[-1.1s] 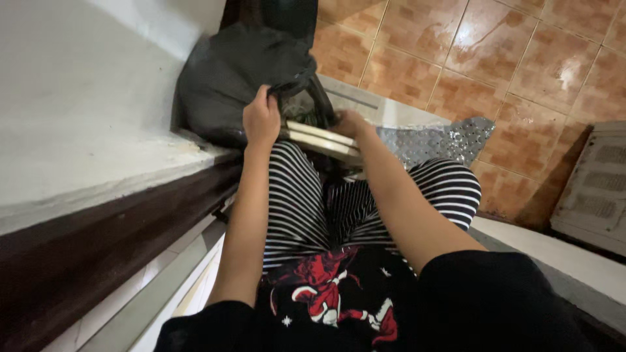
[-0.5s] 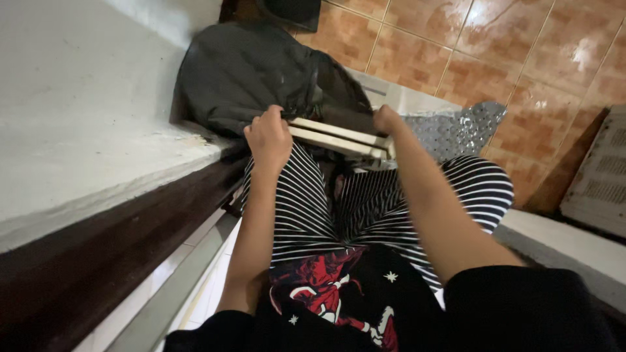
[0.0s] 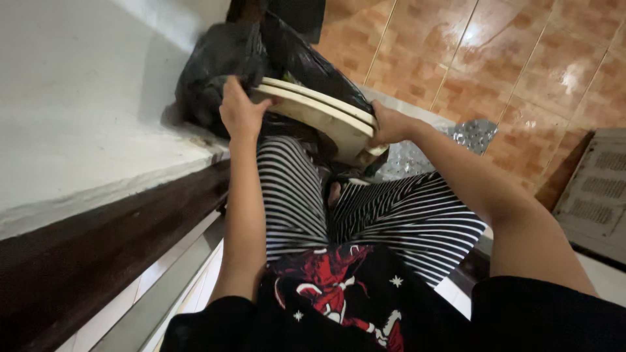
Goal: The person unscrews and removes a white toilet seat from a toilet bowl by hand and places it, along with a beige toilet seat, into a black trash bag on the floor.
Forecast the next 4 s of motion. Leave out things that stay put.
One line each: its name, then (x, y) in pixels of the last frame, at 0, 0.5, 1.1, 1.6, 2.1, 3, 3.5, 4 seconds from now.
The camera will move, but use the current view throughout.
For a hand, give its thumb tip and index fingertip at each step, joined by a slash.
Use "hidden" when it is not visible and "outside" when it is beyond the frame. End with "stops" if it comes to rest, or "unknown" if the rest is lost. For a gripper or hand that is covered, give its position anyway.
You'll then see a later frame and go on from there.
beige toilet seat with lid: (321, 115) (292, 76) (242, 104) (228, 109) (213, 111) (232, 83) (217, 90) (202, 131)
black trash bag: (249, 70) (261, 87) (228, 52) (179, 61) (167, 67) (179, 82) (171, 90) (175, 99)
left hand: (267, 100)/(233, 77) (184, 85)/(179, 76) (157, 79)/(154, 66) (79, 80)/(60, 74) (286, 107)/(280, 96) (262, 107)/(244, 93) (255, 152)/(262, 135) (277, 194)/(256, 176)
right hand: (368, 147)/(370, 113) (323, 68)/(345, 15) (223, 28)/outside (210, 20)/(217, 8) (238, 14)/(240, 6) (285, 117)/(289, 81) (224, 111)/(217, 72) (142, 115)/(148, 107)

